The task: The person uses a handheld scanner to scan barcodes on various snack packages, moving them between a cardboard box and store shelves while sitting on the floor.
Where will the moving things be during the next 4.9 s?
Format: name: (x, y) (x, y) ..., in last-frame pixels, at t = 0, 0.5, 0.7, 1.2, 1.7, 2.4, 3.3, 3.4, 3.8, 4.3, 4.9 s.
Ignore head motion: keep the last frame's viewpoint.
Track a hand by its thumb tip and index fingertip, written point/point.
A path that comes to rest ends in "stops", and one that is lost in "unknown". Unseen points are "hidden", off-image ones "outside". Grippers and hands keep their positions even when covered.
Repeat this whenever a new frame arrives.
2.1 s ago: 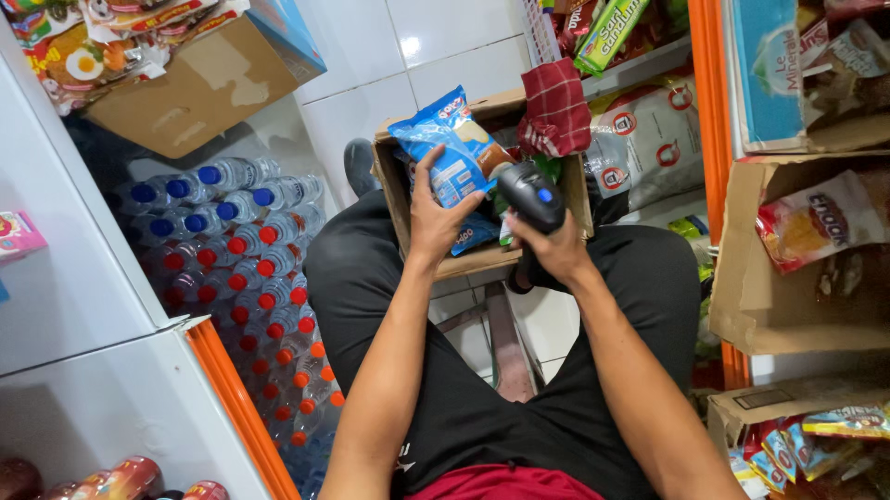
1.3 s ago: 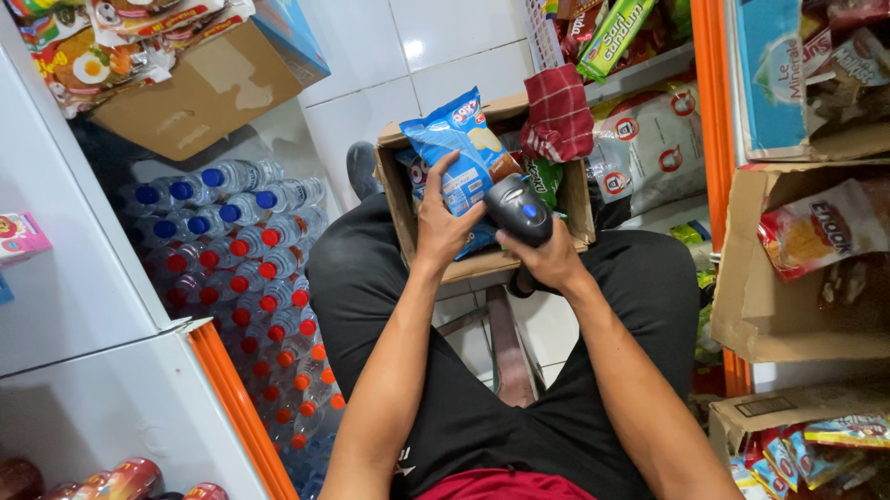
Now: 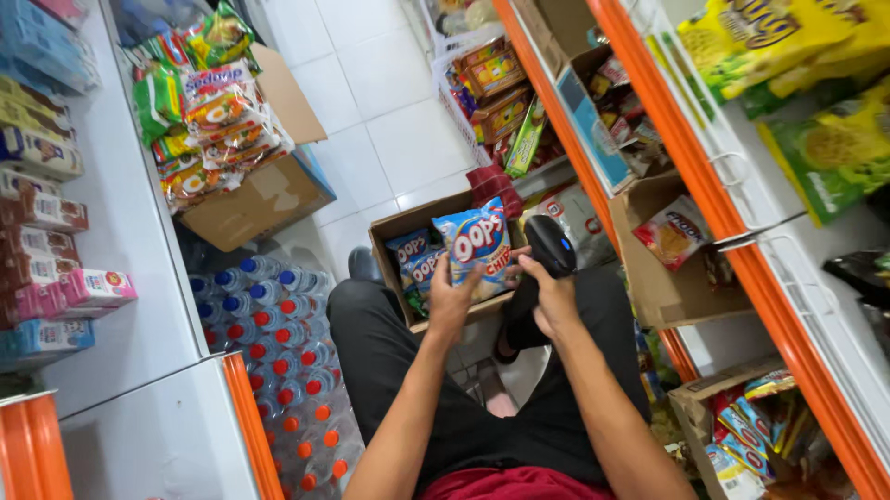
black handheld barcode scanner: (549, 247) (615, 252) (676, 227) outside outside outside (874, 24) (784, 79) (523, 254) (498, 277) (501, 268)
blue Oops chips bag: (476, 249) (538, 204) (595, 157) outside outside outside outside outside hidden hidden hidden
blue Oops chips bag: (424, 269) (424, 269) (424, 269) hidden hidden hidden hidden hidden hidden (439, 286) (451, 274)
left hand: (480, 264)/(471, 250) (510, 212)/(529, 218) (570, 160)/(584, 172) outside outside outside outside outside (461, 274)/(459, 264) (439, 307)/(431, 296) (435, 285)/(437, 277)
right hand: (522, 261)/(522, 252) (593, 294)/(598, 232) (640, 272)/(657, 202) (839, 115)/outside outside outside (780, 70)/(818, 33) (705, 120)/(758, 33) (504, 272)/(501, 255) (485, 292)/(486, 289) (487, 280)/(490, 275)

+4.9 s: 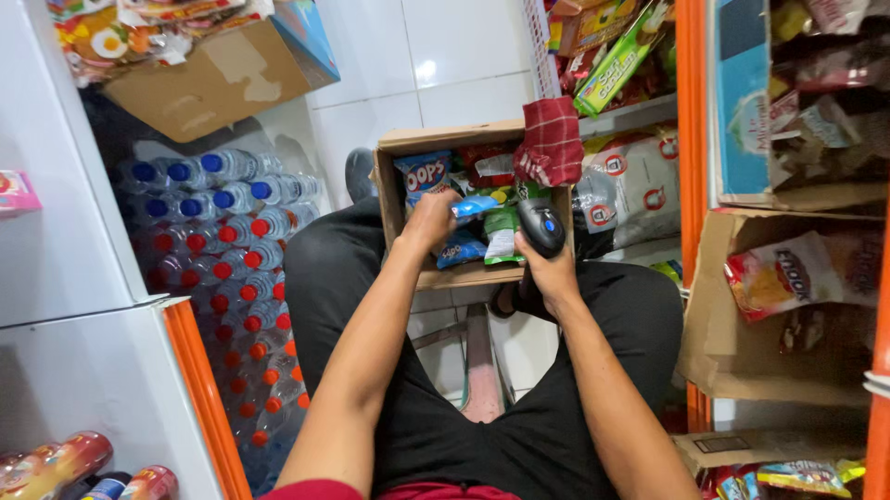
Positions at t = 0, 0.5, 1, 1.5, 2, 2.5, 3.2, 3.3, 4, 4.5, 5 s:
black handheld barcode scanner: (541, 226) (529, 274) (554, 299) (588, 308) (506, 323) (530, 315) (558, 314) (556, 307) (557, 315) (625, 296) outside
blue Oops chips bag: (473, 207) (483, 315) (491, 280) (502, 285) (475, 249) (476, 254) (491, 307) (487, 302) (490, 286) (524, 277) outside
left hand: (449, 211)/(455, 201) (432, 267)/(437, 265) (440, 275)/(451, 249) (489, 344)/(495, 269) (481, 302)/(467, 233) (483, 310)/(472, 238) (470, 284)/(482, 272) (465, 275)/(476, 271) (483, 297)/(485, 273) (494, 256)/(510, 234) outside
right hand: (518, 238)/(522, 229) (515, 291)/(500, 284) (502, 315)/(510, 300) (555, 313)/(558, 303) (483, 343)/(494, 339) (502, 329)/(505, 333) (509, 328)/(530, 313) (509, 327)/(527, 313) (515, 324)/(520, 312) (553, 310)/(582, 279) outside

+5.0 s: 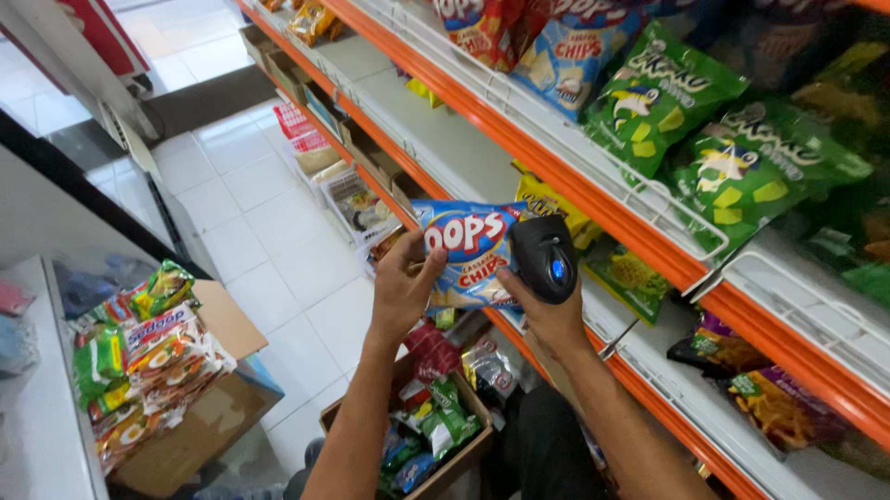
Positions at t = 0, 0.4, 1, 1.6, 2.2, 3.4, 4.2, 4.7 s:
black handheld barcode scanner: (544, 257) (572, 160) (572, 90) (550, 86) (477, 273) (445, 437) (462, 397) (452, 422)
blue Oops chips bag: (469, 253) (489, 93) (544, 8) (535, 24) (529, 46) hidden hidden hidden
blue Oops chips bag: (368, 433) (368, 433) (368, 433) (368, 433) (368, 433) (386, 444) (419, 438) (421, 457)
left hand: (440, 251)/(437, 236) (466, 129)/(458, 113) (506, 41)/(493, 20) (504, 76)/(485, 31) (438, 267)/(434, 249) (401, 456)/(389, 447) (403, 458)/(402, 453) (412, 469)/(419, 457)
right hand: (503, 279)/(519, 259) (530, 179)/(541, 161) (535, 112)/(547, 87) (518, 110)/(524, 93) (453, 295)/(467, 246) (442, 456)/(446, 456) (447, 409)/(446, 406) (434, 461)/(433, 432)

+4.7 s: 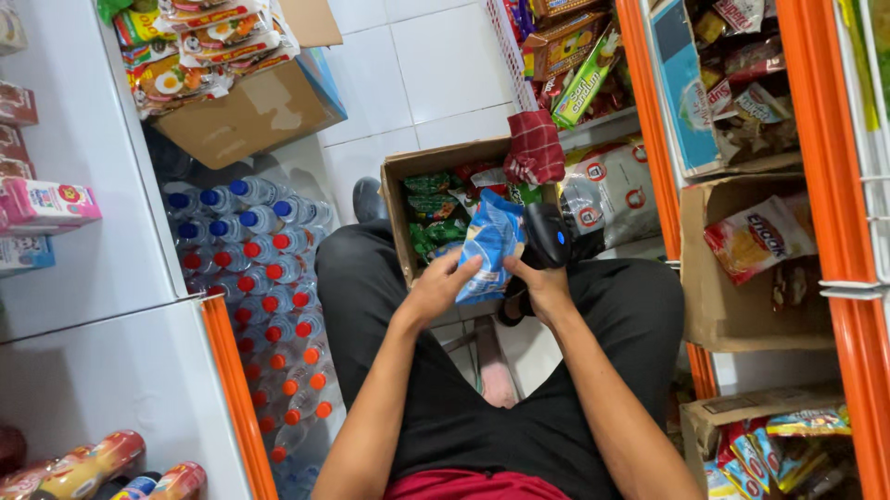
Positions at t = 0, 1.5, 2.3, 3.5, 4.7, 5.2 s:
black handheld barcode scanner: (545, 235) (571, 242) (518, 272) (567, 256) (860, 199) hidden
blue Oops chips bag: (489, 249) (482, 208) (470, 199) (505, 269) outside hidden
left hand: (479, 259)/(488, 247) (492, 262)/(476, 209) (485, 253)/(463, 203) (490, 266)/(462, 212) (743, 98)/outside unknown
right hand: (504, 261)/(515, 231) (543, 252)/(547, 250) (498, 294)/(509, 291) (525, 275)/(537, 247) (780, 255)/(838, 140) outside

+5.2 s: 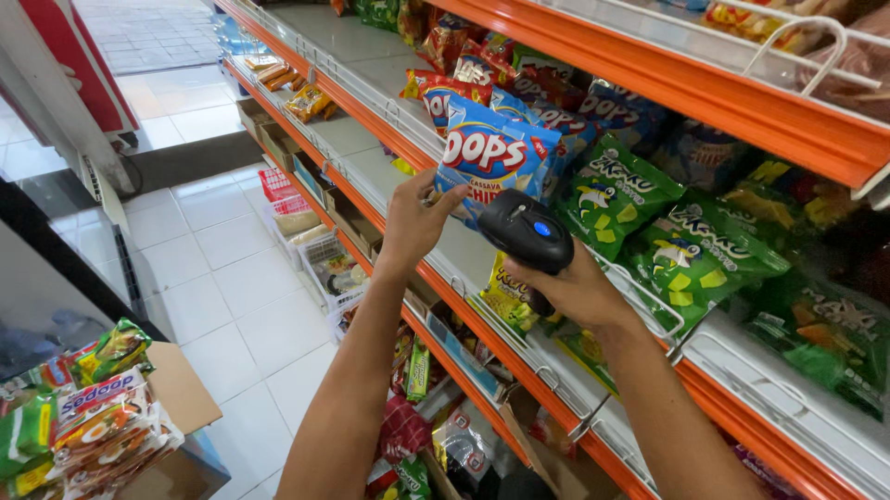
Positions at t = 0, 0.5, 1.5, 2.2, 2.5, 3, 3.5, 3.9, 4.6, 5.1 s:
black handheld barcode scanner: (526, 232) (558, 174) (494, 293) outside outside (411, 499) (389, 494) (387, 488) (397, 481) (396, 479)
blue Oops chips bag: (492, 162) (530, 129) (535, 154) stops
left hand: (463, 188)/(460, 180) (500, 149)/(486, 124) (436, 264)/(428, 244) outside outside outside outside outside outside outside
right hand: (509, 268)/(513, 236) (533, 197)/(533, 176) (471, 307)/(495, 257) outside outside outside outside outside outside/(378, 494) outside/(380, 497)

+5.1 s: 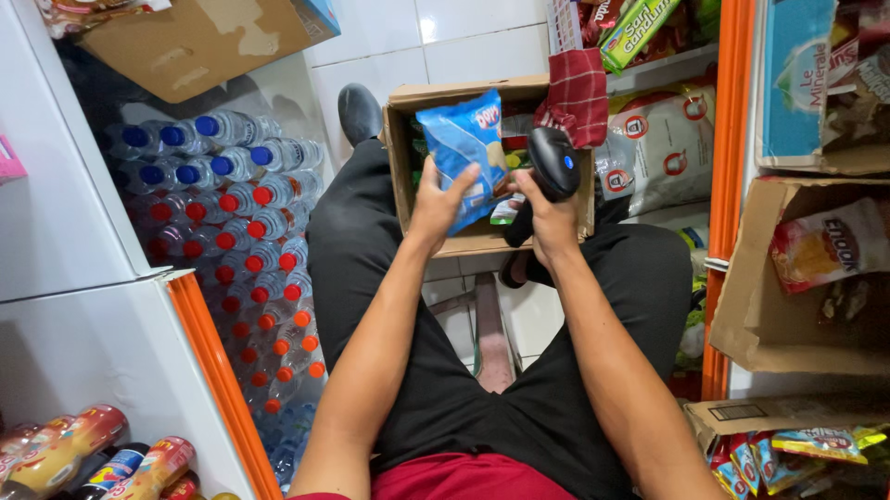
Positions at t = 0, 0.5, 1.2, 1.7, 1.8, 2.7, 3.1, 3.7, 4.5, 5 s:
black handheld barcode scanner: (553, 164) (558, 164) (522, 180) (492, 198) (496, 195) (603, 227) (645, 299) outside hidden hidden
blue Oops chips bag: (464, 156) (477, 156) (445, 121) (444, 123) (446, 123) (512, 252) (532, 296) (843, 350) hidden hidden
left hand: (473, 168)/(458, 149) (469, 157)/(438, 128) (474, 174)/(447, 126) (474, 172)/(451, 129) (473, 173)/(453, 130) (478, 243)/(469, 189) (513, 284)/(505, 244) (858, 397)/(841, 324) unknown
right hand: (519, 175)/(521, 170) (514, 188)/(532, 176) (501, 207)/(506, 196) (478, 225)/(487, 209) (483, 220)/(492, 211) (537, 254)/(566, 234) (564, 310)/(598, 293) outside unknown

